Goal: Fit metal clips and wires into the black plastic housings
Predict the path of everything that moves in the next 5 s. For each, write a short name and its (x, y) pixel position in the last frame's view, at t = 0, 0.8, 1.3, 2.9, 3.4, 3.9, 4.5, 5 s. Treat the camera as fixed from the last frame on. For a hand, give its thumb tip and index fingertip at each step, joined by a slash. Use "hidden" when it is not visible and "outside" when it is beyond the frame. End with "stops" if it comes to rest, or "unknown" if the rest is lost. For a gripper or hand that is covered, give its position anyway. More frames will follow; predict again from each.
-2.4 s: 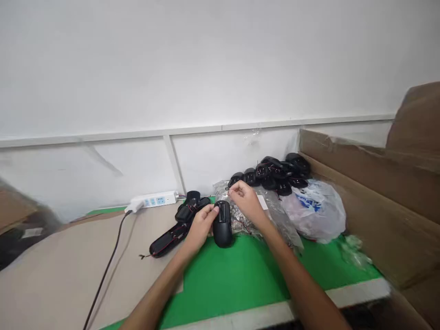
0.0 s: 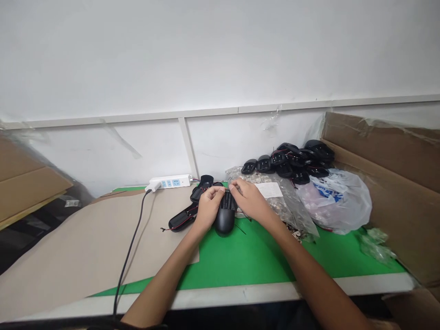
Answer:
black plastic housing: (225, 214) (228, 216) (221, 217) (215, 219) (215, 216) (214, 221) (213, 221) (212, 225)
left hand: (225, 188)/(226, 191) (227, 188)/(230, 192) (225, 188)/(228, 192) (222, 194)/(223, 197) (222, 192)/(224, 196) (222, 195)/(221, 200) stops
right hand: (230, 186)/(230, 190) (232, 187)/(227, 184) (234, 193)/(224, 187) (230, 204)/(223, 201) (229, 204)/(222, 199) (230, 208)/(218, 200) (230, 210)/(216, 201) (230, 211)/(218, 205)

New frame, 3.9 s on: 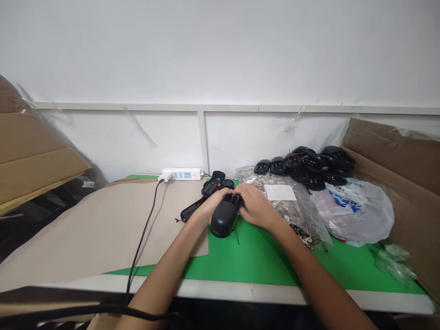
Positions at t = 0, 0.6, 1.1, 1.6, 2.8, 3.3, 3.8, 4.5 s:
black plastic housing: (225, 215) (225, 216) (224, 219) (221, 214) (223, 237) (232, 236) (236, 234) (232, 221)
left hand: (235, 191)/(233, 195) (237, 192)/(235, 197) (235, 194)/(234, 197) (235, 195)/(235, 190) (196, 197)/(217, 204) (206, 196)/(216, 209) (208, 195)/(217, 212) (215, 171)/(214, 176)
right hand: (242, 204)/(231, 195) (242, 207)/(230, 197) (242, 208)/(231, 201) (236, 203)/(231, 200) (228, 215)/(222, 215) (230, 215)/(222, 213) (231, 215)/(222, 213) (233, 207)/(225, 202)

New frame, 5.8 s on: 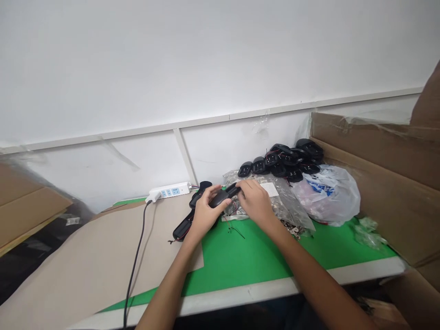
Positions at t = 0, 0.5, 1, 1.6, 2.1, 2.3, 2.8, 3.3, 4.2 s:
black plastic housing: (224, 194) (230, 193) (227, 198) (227, 198) (220, 198) (220, 199) (224, 197) (221, 203) (215, 207)
left hand: (230, 199)/(222, 187) (232, 204)/(222, 185) (231, 205)/(224, 187) (231, 207)/(213, 188) (227, 204)/(207, 189) (226, 204)/(209, 190) (226, 202)/(216, 190) (226, 209)/(217, 191) (207, 206)/(205, 193)
right hand: (243, 191)/(235, 188) (245, 185)/(234, 176) (241, 193)/(226, 183) (244, 184)/(232, 180) (240, 184)/(231, 182) (239, 185)/(231, 183) (240, 184)/(232, 183) (238, 188)/(232, 184) (225, 208)/(220, 191)

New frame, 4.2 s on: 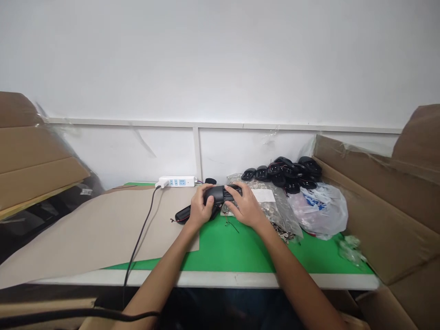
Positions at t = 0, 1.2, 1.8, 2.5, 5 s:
black plastic housing: (221, 194) (299, 166) (306, 168) hidden hidden
black plastic housing with red wires: (209, 183) (204, 189) (203, 187) (239, 194) (241, 204)
left hand: (212, 196)/(211, 185) (212, 197)/(195, 187) (210, 188)/(199, 185) (229, 188)/(236, 201) (239, 204)/(238, 195)
right hand: (227, 201)/(225, 186) (298, 161)/(300, 158) (253, 183)/(257, 170) (249, 186)/(247, 173) unknown

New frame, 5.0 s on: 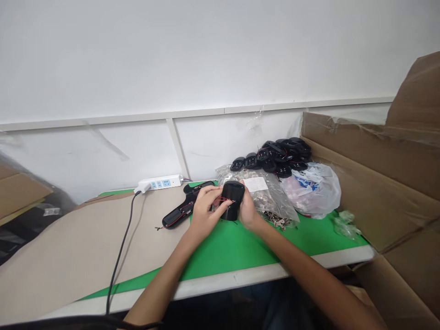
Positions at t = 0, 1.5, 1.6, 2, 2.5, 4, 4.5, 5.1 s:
black plastic housing with red wires: (231, 201) (240, 196) (240, 196) (239, 196) (236, 193) (231, 203) stops
left hand: (228, 201)/(227, 191) (232, 199)/(234, 201) (229, 197)/(234, 200) (233, 199)/(232, 203) (230, 198)/(231, 197) (231, 199)/(227, 209) stops

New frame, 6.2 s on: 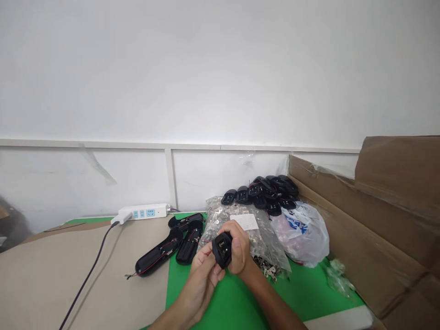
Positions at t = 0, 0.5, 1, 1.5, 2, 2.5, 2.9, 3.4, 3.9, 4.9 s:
black plastic housing with red wires: (222, 249) (223, 248) (225, 252) (228, 253) (229, 257) (230, 260) (229, 255) (229, 253) (229, 253) (225, 253)
left hand: (222, 247)/(221, 250) (220, 248)/(222, 248) (224, 250)/(222, 254) (223, 251)/(221, 261) (227, 255)/(218, 267) (226, 257)/(221, 266) (225, 255)/(221, 263) (227, 253)/(218, 257) (228, 253)/(223, 254) (220, 252)/(212, 260)
right hand: (236, 240)/(219, 238) (234, 240)/(218, 237) (235, 244)/(220, 243) (240, 241)/(220, 244) (240, 247)/(220, 247) (238, 252)/(221, 248) (237, 246)/(221, 246) (238, 243)/(222, 244) (236, 243)/(222, 246) (235, 245)/(219, 247)

